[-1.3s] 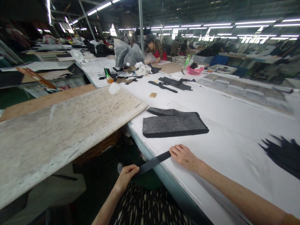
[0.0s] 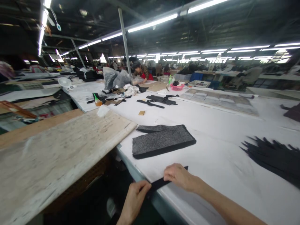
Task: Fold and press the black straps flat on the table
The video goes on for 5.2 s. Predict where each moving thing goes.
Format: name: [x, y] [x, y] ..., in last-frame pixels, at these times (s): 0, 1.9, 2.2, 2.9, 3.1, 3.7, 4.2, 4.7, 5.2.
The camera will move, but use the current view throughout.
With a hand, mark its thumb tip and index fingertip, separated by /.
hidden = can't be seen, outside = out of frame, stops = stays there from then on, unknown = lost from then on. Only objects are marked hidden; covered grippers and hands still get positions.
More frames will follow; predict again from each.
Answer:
black fabric strap: [159, 183] outside hidden hidden hidden hidden hidden hidden hidden
black fabric strap: hidden hidden hidden hidden hidden [166, 150] [166, 150] [204, 137] [248, 139]
right hand: [163, 179]/[169, 184] outside [244, 147]/[241, 148] [154, 161]/[153, 157] [154, 158]/[152, 157] [152, 151]/[151, 155] [154, 149]/[151, 151] [215, 132]/[218, 133] [248, 133]/[252, 134]

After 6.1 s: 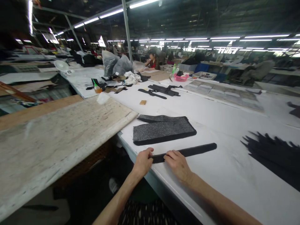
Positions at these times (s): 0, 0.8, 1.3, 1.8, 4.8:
black fabric strap: [182, 153] [179, 154] [179, 154] [181, 154] [177, 149]
left hand: [149, 160]/[154, 151] [148, 161]/[152, 162] [149, 166]/[152, 162] [142, 168]/[149, 162] unknown
right hand: [166, 158]/[164, 159] [160, 158]/[159, 159] [161, 160]/[159, 160] [161, 160]/[156, 158] [248, 149]/[238, 144]

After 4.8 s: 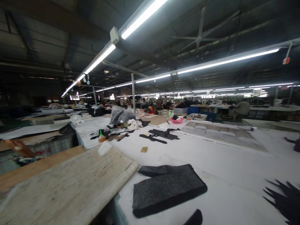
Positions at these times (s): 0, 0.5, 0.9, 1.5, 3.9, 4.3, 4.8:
black fabric strap: [192, 219] outside outside outside hidden [220, 203] outside
right hand: [276, 215]/[259, 206] outside outside outside outside [246, 187]/[249, 192] outside

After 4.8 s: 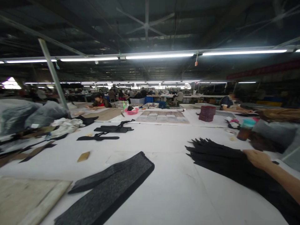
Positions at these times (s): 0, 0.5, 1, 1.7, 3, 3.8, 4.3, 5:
black fabric strap: hidden hidden hidden [123, 208] [184, 150] [145, 220] stops
right hand: [244, 147]/[245, 155] [169, 173]/[168, 175] outside outside [187, 132]/[187, 134] outside outside outside

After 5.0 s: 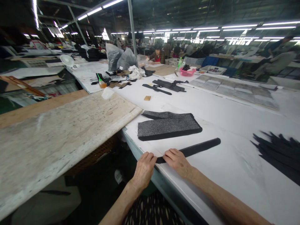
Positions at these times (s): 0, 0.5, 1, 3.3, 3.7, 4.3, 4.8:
black fabric strap: [186, 152] [186, 152] [186, 152] [159, 163] [153, 165] [155, 164] [152, 167]
left hand: [153, 161]/[156, 162] [153, 165]/[156, 165] [144, 166]/[154, 161] [138, 168]/[135, 177] [132, 172]/[132, 179] [152, 164]/[149, 170] [148, 166]/[147, 171]
right hand: [165, 157]/[165, 160] [166, 159]/[163, 159] [166, 159]/[161, 159] [163, 160]/[160, 162] [157, 162]/[157, 164] [161, 161]/[161, 162] [170, 155]/[168, 157]

